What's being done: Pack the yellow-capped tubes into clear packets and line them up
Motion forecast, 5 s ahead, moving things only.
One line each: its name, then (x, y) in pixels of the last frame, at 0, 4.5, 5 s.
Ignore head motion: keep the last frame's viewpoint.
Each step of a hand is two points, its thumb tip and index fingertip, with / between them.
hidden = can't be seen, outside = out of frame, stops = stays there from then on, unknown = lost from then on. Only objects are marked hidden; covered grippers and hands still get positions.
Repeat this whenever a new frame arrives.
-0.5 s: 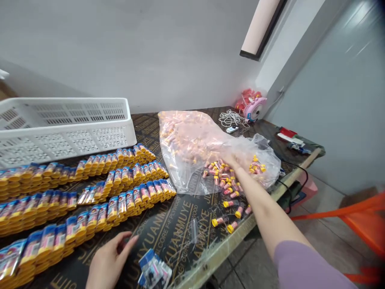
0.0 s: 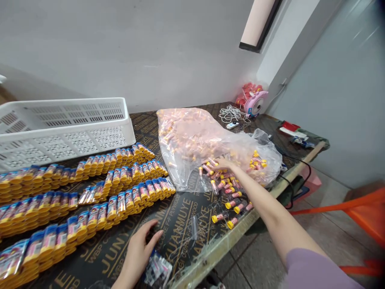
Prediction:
left hand: (160, 230)/(159, 222) (251, 255)/(255, 243) (138, 264)/(135, 259)

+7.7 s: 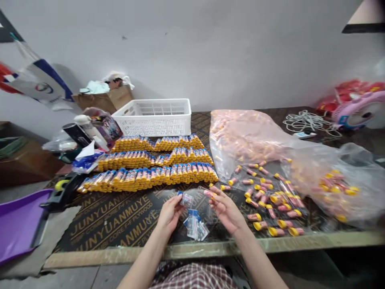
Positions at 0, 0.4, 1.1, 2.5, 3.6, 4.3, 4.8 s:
yellow-capped pink tube: (211, 194) (191, 193) (197, 209) (149, 202) stops
yellow-capped pink tube: (227, 188) (227, 188) (227, 188) (224, 181) (215, 205) (200, 200) (197, 208)
clear packet with blue top: (185, 197) (179, 192) (196, 203) (149, 199) stops
clear packet with blue top: hidden hidden hidden (194, 218) (186, 198) (187, 195) (193, 202)
left hand: (182, 196)/(181, 196) (175, 188)/(175, 190) (199, 202)/(199, 205) (194, 214)/(193, 213) (187, 199)/(184, 198) (183, 192)/(182, 196) (195, 202)/(194, 200)
right hand: (213, 195)/(212, 189) (199, 205)/(196, 196) (204, 216)/(201, 191) (227, 186)/(223, 180) (211, 205)/(215, 200) (206, 211)/(202, 200) (204, 216)/(200, 196)

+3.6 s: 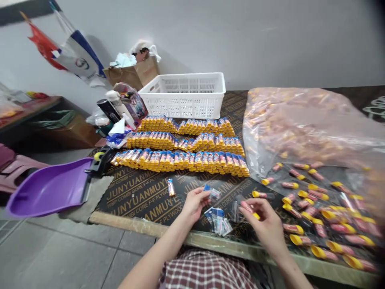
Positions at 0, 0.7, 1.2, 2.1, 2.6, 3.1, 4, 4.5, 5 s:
yellow-capped pink tube: (250, 210) (232, 202) (226, 209) (201, 200) (175, 188) stops
yellow-capped pink tube: (253, 208) (253, 208) (253, 208) (253, 208) (253, 208) (253, 207) (240, 201) (236, 203) (223, 208)
clear packet with blue top: (212, 193) (213, 190) (221, 200) (199, 193) (176, 185) stops
clear packet with blue top: hidden hidden hidden hidden hidden (214, 214) (213, 191) (211, 191) (211, 198)
left hand: (212, 193)/(208, 191) (208, 184)/(206, 188) (224, 201)/(220, 197) (202, 192)/(198, 195) (177, 183)/(168, 185) (216, 212)/(215, 212) (217, 193)/(211, 187) (211, 187)/(210, 189) (228, 203)/(225, 200)
right hand: (243, 207)/(247, 202) (236, 214)/(233, 201) (232, 217)/(231, 196) (236, 220)/(242, 189) (263, 204)/(260, 194) (251, 207)/(249, 193) (248, 213)/(245, 205) (244, 218)/(239, 207) (234, 219)/(235, 197)

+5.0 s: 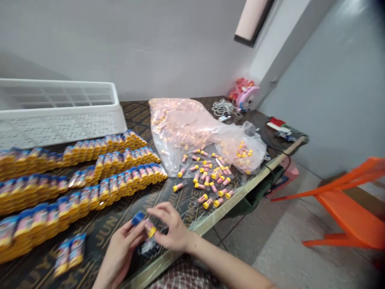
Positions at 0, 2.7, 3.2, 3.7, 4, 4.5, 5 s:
yellow-capped pink tube: (149, 227) hidden hidden (35, 280) stops
yellow-capped pink tube: hidden hidden hidden hidden (208, 175) (183, 205) (163, 207)
clear packet with blue top: (142, 221) hidden hidden (37, 274) stops
clear packet with blue top: hidden hidden hidden hidden (146, 235) (146, 243) (136, 223)
small translucent bag of tubes: (242, 149) (247, 146) (252, 146) (243, 148) stops
right hand: (158, 231)/(151, 210) (228, 144)/(230, 142) (280, 145)/(287, 137) (219, 174)/(214, 171) (206, 180)/(206, 170) (183, 207)/(179, 204) (167, 214)/(167, 206)

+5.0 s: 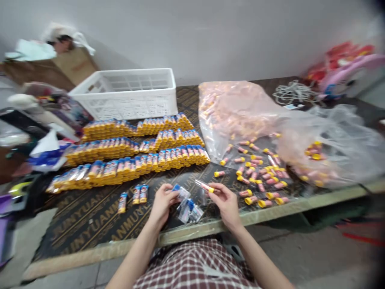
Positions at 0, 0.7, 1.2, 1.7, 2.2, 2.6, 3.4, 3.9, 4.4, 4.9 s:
yellow-capped pink tube: (205, 186) (185, 196) (189, 204) (191, 209) (111, 210) (119, 200) stops
yellow-capped pink tube: (220, 173) (220, 173) (220, 173) (220, 173) (220, 173) (220, 173) (217, 174) (218, 180) (209, 188) (195, 194)
clear packet with blue top: (181, 192) (175, 189) (185, 197) (189, 203) (111, 205) (120, 196) stops
clear packet with blue top: hidden hidden hidden hidden hidden hidden (186, 206) (185, 206) (180, 193) (178, 189)
left hand: (180, 192)/(172, 190) (170, 183)/(171, 188) (188, 196)/(190, 198) (192, 201)/(193, 203) (121, 201)/(109, 209) (127, 195)/(121, 199) (188, 204)/(188, 200) (186, 205)/(183, 205) (181, 190)/(176, 189) (173, 183)/(172, 189)
right hand: (208, 193)/(208, 187) (195, 205)/(190, 198) (196, 208)/(194, 185) (195, 216)/(189, 188) (202, 197)/(200, 183) (206, 194)/(202, 186) (218, 177)/(213, 171) (217, 183)/(212, 172) (213, 193)/(209, 188) (201, 204)/(195, 196)

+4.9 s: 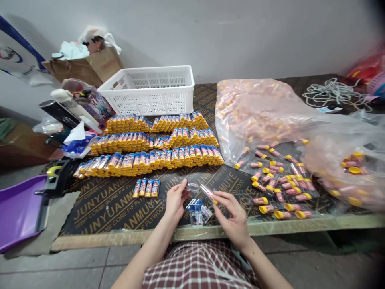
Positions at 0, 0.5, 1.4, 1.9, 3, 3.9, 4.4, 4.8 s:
yellow-capped pink tube: (209, 194) (205, 202) (190, 199) (158, 185) (160, 188) stops
yellow-capped pink tube: (260, 201) (260, 201) (260, 201) (260, 200) (227, 196) (209, 193) (210, 192) (199, 195)
clear packet with blue top: (192, 187) (202, 194) (189, 192) (159, 181) (161, 185) stops
clear packet with blue top: hidden hidden hidden hidden (195, 206) (190, 184) stops
left hand: (187, 180)/(185, 186) (202, 194)/(201, 192) (193, 192)/(188, 194) (169, 185)/(163, 183) (191, 206)/(191, 208) (191, 185)/(186, 180) (187, 182)/(186, 186) (190, 183)/(191, 185)
right hand: (216, 206)/(210, 196) (212, 210)/(210, 187) (210, 213)/(213, 183) (253, 199)/(249, 189) (222, 198)/(223, 196) (215, 203)/(212, 195) (216, 203)/(213, 194) (210, 207)/(203, 198)

